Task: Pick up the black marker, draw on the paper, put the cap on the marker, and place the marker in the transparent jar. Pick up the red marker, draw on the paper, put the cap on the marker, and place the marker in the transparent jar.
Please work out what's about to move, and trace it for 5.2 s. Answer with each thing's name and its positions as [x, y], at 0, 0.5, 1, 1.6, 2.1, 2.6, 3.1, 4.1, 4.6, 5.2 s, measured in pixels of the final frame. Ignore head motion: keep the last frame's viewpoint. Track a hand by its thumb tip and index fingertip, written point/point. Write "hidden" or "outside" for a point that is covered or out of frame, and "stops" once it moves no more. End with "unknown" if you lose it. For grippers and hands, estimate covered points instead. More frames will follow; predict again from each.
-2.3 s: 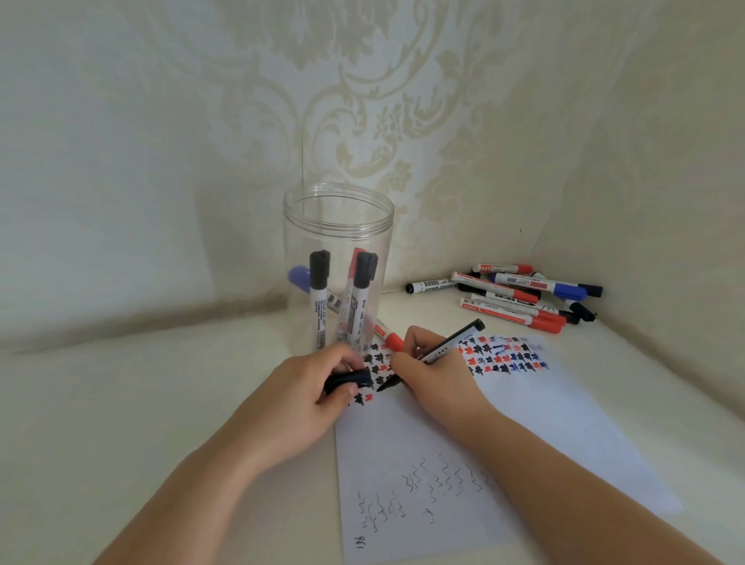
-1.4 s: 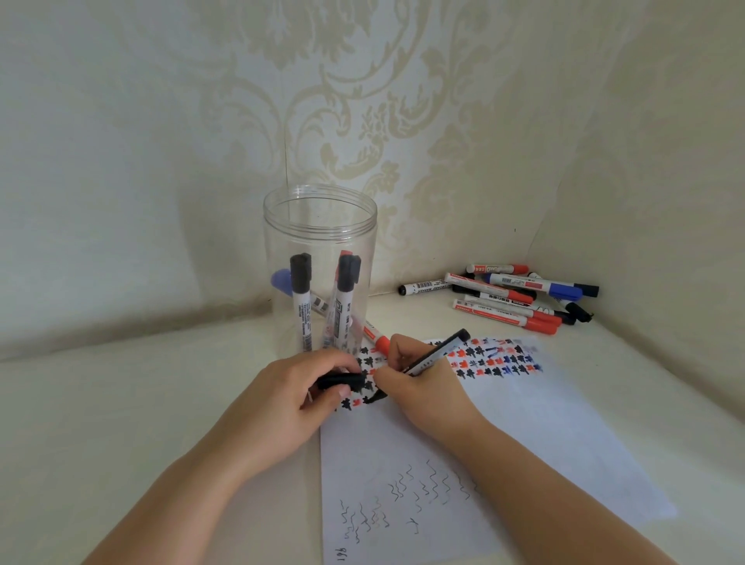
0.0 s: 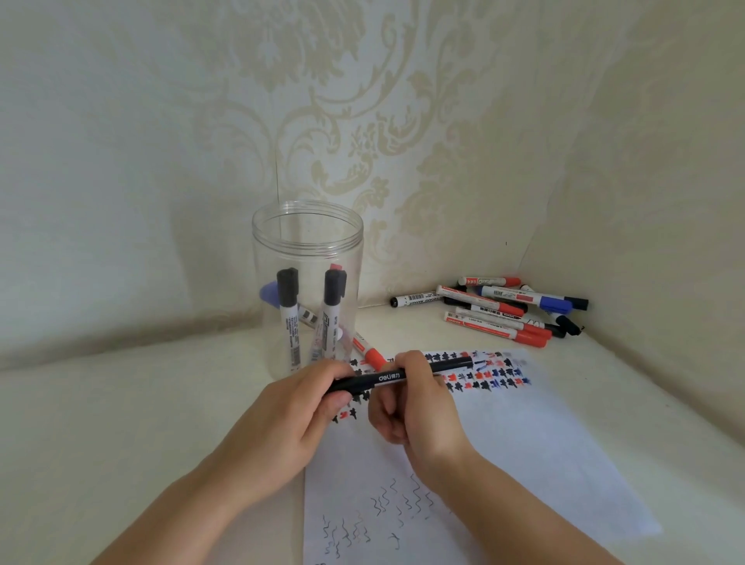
slim all-black marker: [398, 375] [281, 178] [295, 190] [303, 270] [308, 327] stops
white marker with red cap: [495, 330] [495, 330] [495, 330] [495, 330] [477, 328] [496, 302] [462, 332] [414, 376] [414, 378] [452, 353]
left hand: [348, 398]/[362, 386] [216, 155]/[225, 133] [269, 133]/[252, 107] [419, 244]/[420, 239] [460, 326]/[464, 319] [473, 323]/[473, 326] [431, 353]/[431, 365] [341, 363]/[336, 399] [343, 372]/[331, 402] [352, 384]/[378, 362]
right hand: [393, 364]/[397, 408] [432, 294]/[419, 318] [433, 300]/[421, 322] [453, 318]/[448, 325] [491, 329]/[479, 313] [457, 321]/[460, 322] [420, 324]/[445, 344] [373, 382]/[389, 392] [371, 383]/[390, 393] [406, 347]/[429, 365]

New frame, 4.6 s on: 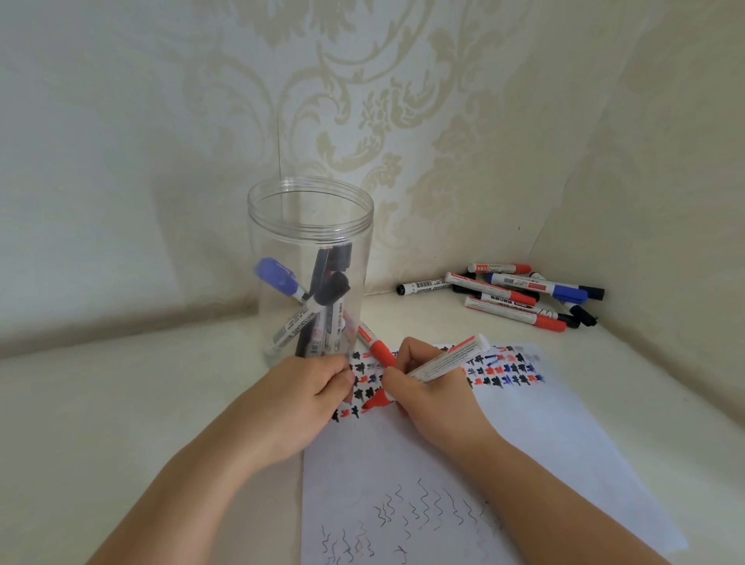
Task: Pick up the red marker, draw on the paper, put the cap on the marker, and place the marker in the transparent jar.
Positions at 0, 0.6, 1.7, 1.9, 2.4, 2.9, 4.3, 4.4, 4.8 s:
white marker with red cap: [428, 370] [472, 346] [447, 356] [448, 359] [335, 252] [277, 126] [352, 293] stops
white marker with red cap and red label: [514, 313] [514, 313] [514, 313] [514, 313] [514, 313] [514, 313] [497, 311] [495, 313] [512, 308]
left hand: [353, 364]/[341, 397] [364, 378]/[395, 356] [412, 395]/[379, 404] [412, 398]/[386, 404] [297, 234]/[283, 209] [264, 71]/[213, 24] [462, 329]/[470, 328] [467, 332]/[476, 331] [498, 333]/[490, 315]
right hand: [383, 376]/[402, 386] [421, 339]/[448, 359] [422, 346]/[445, 376] [421, 348]/[445, 376] [471, 287]/[443, 316] [453, 281]/[432, 306] [526, 323]/[520, 297] [516, 335]/[514, 302] [480, 315]/[487, 311]

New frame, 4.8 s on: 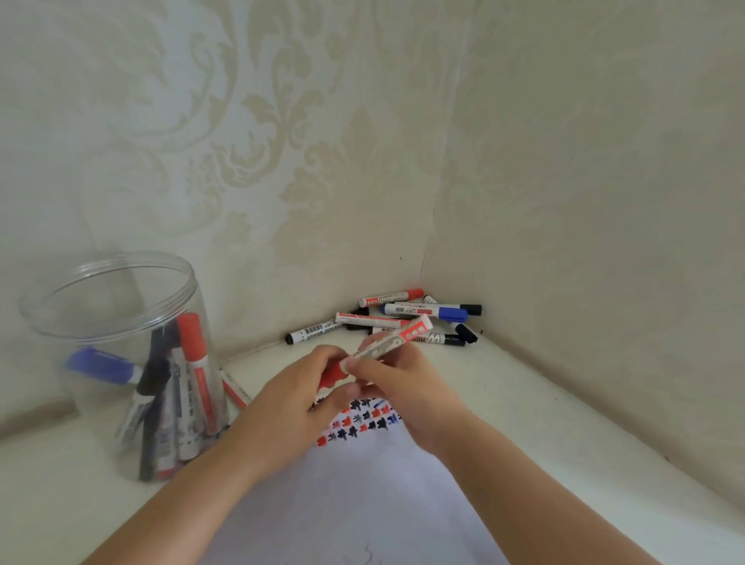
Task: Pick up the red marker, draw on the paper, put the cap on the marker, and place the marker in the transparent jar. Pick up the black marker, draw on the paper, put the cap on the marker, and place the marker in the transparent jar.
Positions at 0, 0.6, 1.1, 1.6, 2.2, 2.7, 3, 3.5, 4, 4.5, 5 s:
white marker with red cap and red label: [378, 348] [330, 384] [304, 420] [306, 430] [309, 428] [339, 408] [298, 434] [321, 425] [81, 348] [87, 304] [106, 394]
left hand: [359, 381]/[354, 361] [281, 408]/[288, 407] [212, 448]/[227, 448] [226, 460]/[227, 450] [213, 469]/[229, 450] [235, 485]/[226, 472] [234, 483]/[246, 455] [236, 487]/[248, 467] outside [47, 250]/[12, 234] [237, 381]/[247, 354]
right hand: [343, 365]/[350, 358] [285, 374]/[301, 399] [248, 439]/[274, 448] [250, 443]/[275, 459] [253, 446]/[272, 461] [275, 415]/[299, 436] [222, 448]/[239, 462] [289, 425]/[299, 458] [316, 347]/[310, 366] [271, 360]/[269, 367] [327, 369]/[330, 356]

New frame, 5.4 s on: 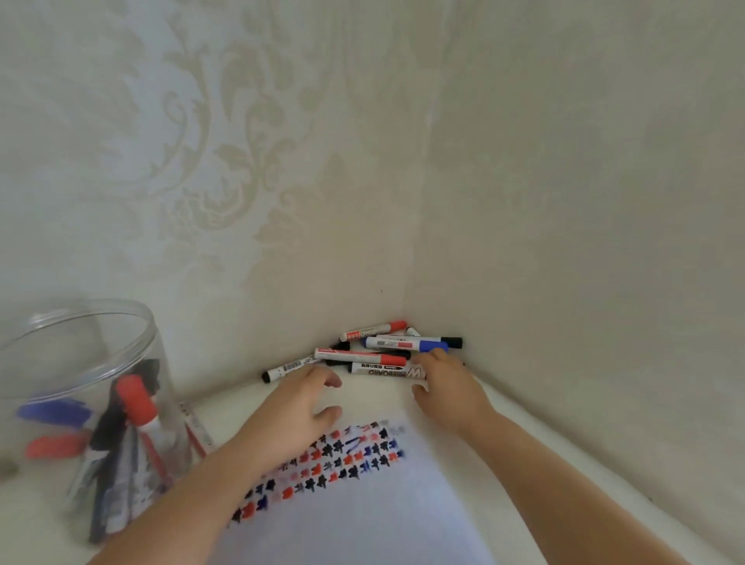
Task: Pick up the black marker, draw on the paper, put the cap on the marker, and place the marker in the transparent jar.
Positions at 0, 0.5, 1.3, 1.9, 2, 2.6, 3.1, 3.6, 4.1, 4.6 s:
white WHITEBOARD marker with black cap: [393, 372] [403, 379] [397, 420] [402, 435] [396, 427] [270, 486] [273, 499] [329, 445] [299, 456] [286, 466]
white marker with red cap and red stripe: [361, 358] [380, 368] [384, 407] [358, 449] stops
slim all-black marker: hidden [390, 359] [398, 397] [379, 413] stops
white marker with blue cap: [406, 344] [411, 342] [401, 386] [407, 396] stops
white marker with black cap and black end: [300, 366] [313, 358] [365, 367] [363, 373] stops
slim white marker with black cap: [425, 340] [424, 337] [397, 376] [405, 383] stops
left hand: [345, 401]/[347, 376] [361, 356]/[363, 349] [370, 375]/[374, 357] [335, 477]/[351, 469] [325, 488]/[336, 482] [242, 539]/[252, 527] [252, 549]/[266, 516] [188, 525]/[192, 487] [202, 540]/[198, 507] [211, 544]/[195, 518]
right hand: [415, 377]/[411, 351] [430, 398]/[427, 385] [402, 438]/[392, 376] [424, 445]/[403, 425] [426, 450]/[405, 428] [228, 476]/[257, 497] [240, 493]/[264, 516] [296, 434]/[295, 460] [230, 475]/[253, 484] [234, 492]/[251, 508]

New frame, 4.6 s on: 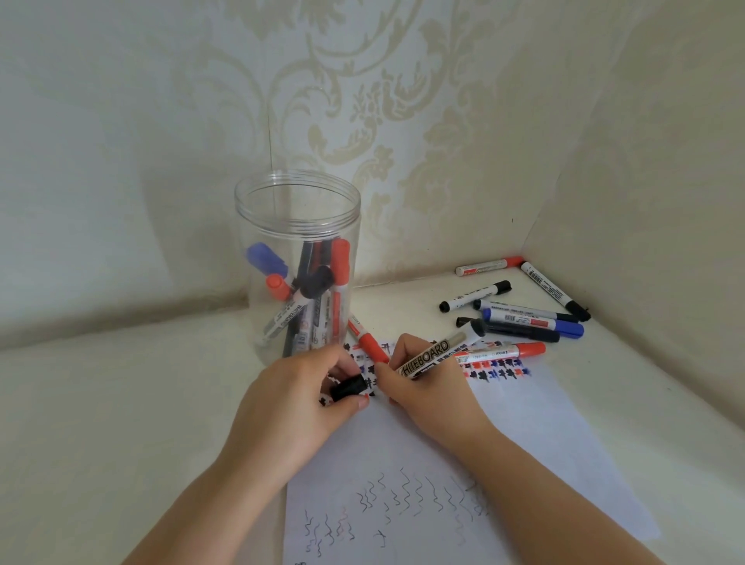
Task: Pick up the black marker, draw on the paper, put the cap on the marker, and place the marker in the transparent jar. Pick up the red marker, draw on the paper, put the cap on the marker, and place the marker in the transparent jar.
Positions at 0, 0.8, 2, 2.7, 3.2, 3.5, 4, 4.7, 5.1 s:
white WHITEBOARD marker with black cap: [434, 354] [458, 350] [440, 361] [364, 285] [268, 186] [287, 264] stops
white marker with red cap and red stripe: [501, 353] [501, 353] [501, 353] [501, 353] [501, 353] [501, 353] [478, 356] [450, 348] [454, 350]
left hand: [369, 399]/[359, 376] [367, 407]/[358, 383] [398, 389]/[372, 402] [350, 309]/[329, 285] [273, 109]/[262, 64] [282, 170]/[274, 219] [415, 329]/[424, 327] [418, 367]/[429, 370] [427, 371]/[424, 382]
right hand: [379, 367]/[398, 381] [386, 352]/[404, 369] [410, 354]/[416, 381] [453, 288]/[434, 317] [407, 254]/[400, 267] [402, 265]/[396, 275] [497, 342]/[469, 324] [411, 342]/[429, 349] [418, 340]/[424, 363]

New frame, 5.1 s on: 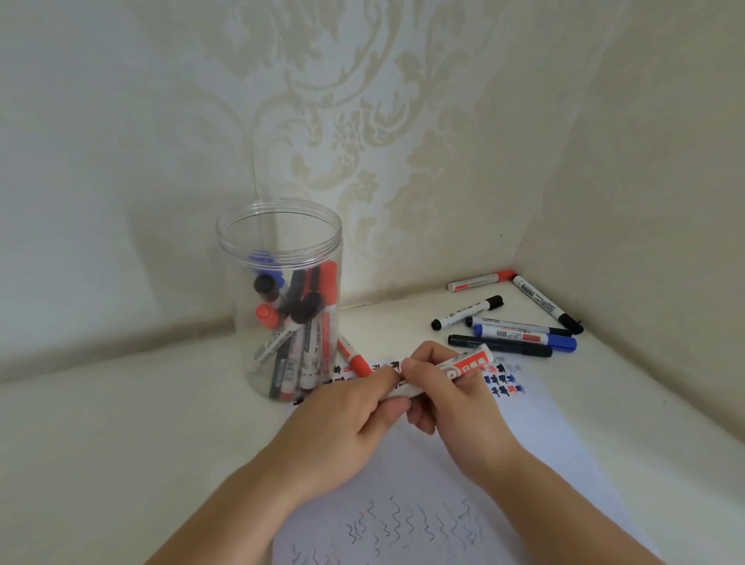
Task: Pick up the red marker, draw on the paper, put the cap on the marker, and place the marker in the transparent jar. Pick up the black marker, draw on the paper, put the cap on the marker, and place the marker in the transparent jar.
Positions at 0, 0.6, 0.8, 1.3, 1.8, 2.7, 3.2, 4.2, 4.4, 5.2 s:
white marker with red cap and red stripe: [436, 374] [445, 362] [433, 371] [427, 380] [427, 382] [434, 378] [458, 370] [243, 190] [274, 272] [289, 339]
left hand: [411, 396]/[408, 406] [363, 381]/[378, 373] [366, 375]/[373, 361] [364, 376]/[385, 369] [369, 387]/[383, 352] [392, 405]/[400, 388] [412, 424]/[405, 410] [239, 144]/[215, 110] [262, 198]/[274, 205] [422, 356]/[439, 349]
right hand: [402, 364]/[409, 387] [400, 366]/[413, 371] [390, 380]/[404, 389] [381, 388]/[400, 401] [384, 388]/[401, 398] [398, 367]/[415, 388] [416, 360]/[446, 399] [417, 293]/[407, 309] [401, 284]/[393, 301] [492, 346]/[474, 319]

